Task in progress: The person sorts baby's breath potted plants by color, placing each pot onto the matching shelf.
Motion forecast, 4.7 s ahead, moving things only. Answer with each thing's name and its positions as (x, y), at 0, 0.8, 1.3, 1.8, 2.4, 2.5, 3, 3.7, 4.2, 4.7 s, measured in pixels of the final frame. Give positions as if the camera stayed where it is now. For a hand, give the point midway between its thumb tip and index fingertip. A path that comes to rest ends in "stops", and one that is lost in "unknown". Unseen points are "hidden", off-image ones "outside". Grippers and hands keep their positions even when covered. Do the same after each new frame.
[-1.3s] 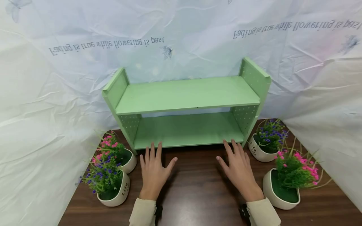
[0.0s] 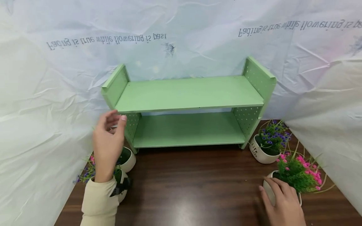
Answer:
pink flowers in white pot: (291, 180) (289, 180) (287, 180) (282, 178) (249, 164) (245, 163) (237, 158) (237, 160) (231, 156) (226, 152)
left hand: (120, 113) (110, 94) (112, 97) stops
right hand: (266, 186) (278, 195) (275, 195) (270, 195) (242, 182) (238, 180) (228, 173) (240, 180) (226, 174) (214, 177)

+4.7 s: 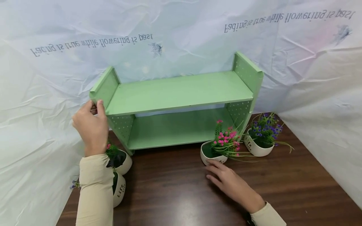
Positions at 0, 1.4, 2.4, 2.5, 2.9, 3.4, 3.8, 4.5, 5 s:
pink flowers in white pot: (219, 148) (218, 150) (217, 151) (218, 150) (221, 145) (228, 135) (235, 121) (235, 96) (233, 80)
right hand: (208, 174) (227, 157) (225, 159) (225, 159) (229, 156) (238, 146) (243, 130) (244, 105) (240, 84)

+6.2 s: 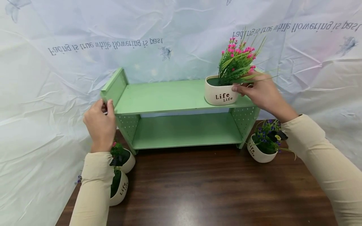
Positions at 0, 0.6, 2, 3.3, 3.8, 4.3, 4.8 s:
pink flowers in white pot: (228, 78) (228, 78) (220, 80) stops
right hand: (236, 85) (235, 84) (228, 86) (232, 86) (251, 103) (268, 137) (263, 154)

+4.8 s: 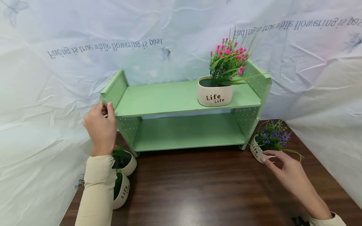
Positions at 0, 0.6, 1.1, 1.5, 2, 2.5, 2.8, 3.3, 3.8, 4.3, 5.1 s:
purple flowers in white pot: (268, 144) (268, 144) (268, 143) (268, 143) (267, 143) (270, 147) (268, 152) (257, 155) (253, 151) (229, 139) (213, 129)
right hand: (266, 156) (265, 158) (268, 157) (266, 153) (267, 152) (275, 160) (278, 165) (264, 170) (260, 164) (237, 150) (219, 137)

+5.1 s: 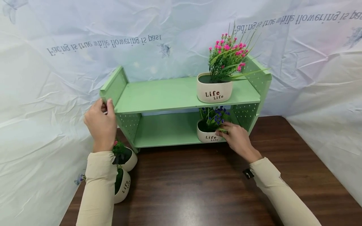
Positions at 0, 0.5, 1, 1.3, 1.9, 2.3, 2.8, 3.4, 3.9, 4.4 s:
left hand: (108, 101) (109, 101) (109, 101) (109, 101) (109, 101) (109, 102) (109, 102) (109, 103) (109, 102) (104, 111)
right hand: (219, 134) (219, 131) (218, 131) (219, 130) (230, 129) (258, 107) (266, 93) (265, 92) (269, 84) (267, 81)

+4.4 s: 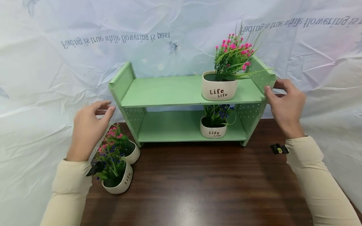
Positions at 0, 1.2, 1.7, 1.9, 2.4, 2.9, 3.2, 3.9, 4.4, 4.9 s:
purple flowers in white pot: (114, 172) (114, 172) (114, 172) (114, 172) (114, 172) (118, 158) (117, 159) (124, 157) (137, 155) (153, 148)
left hand: (112, 103) (135, 187) (150, 193) unknown

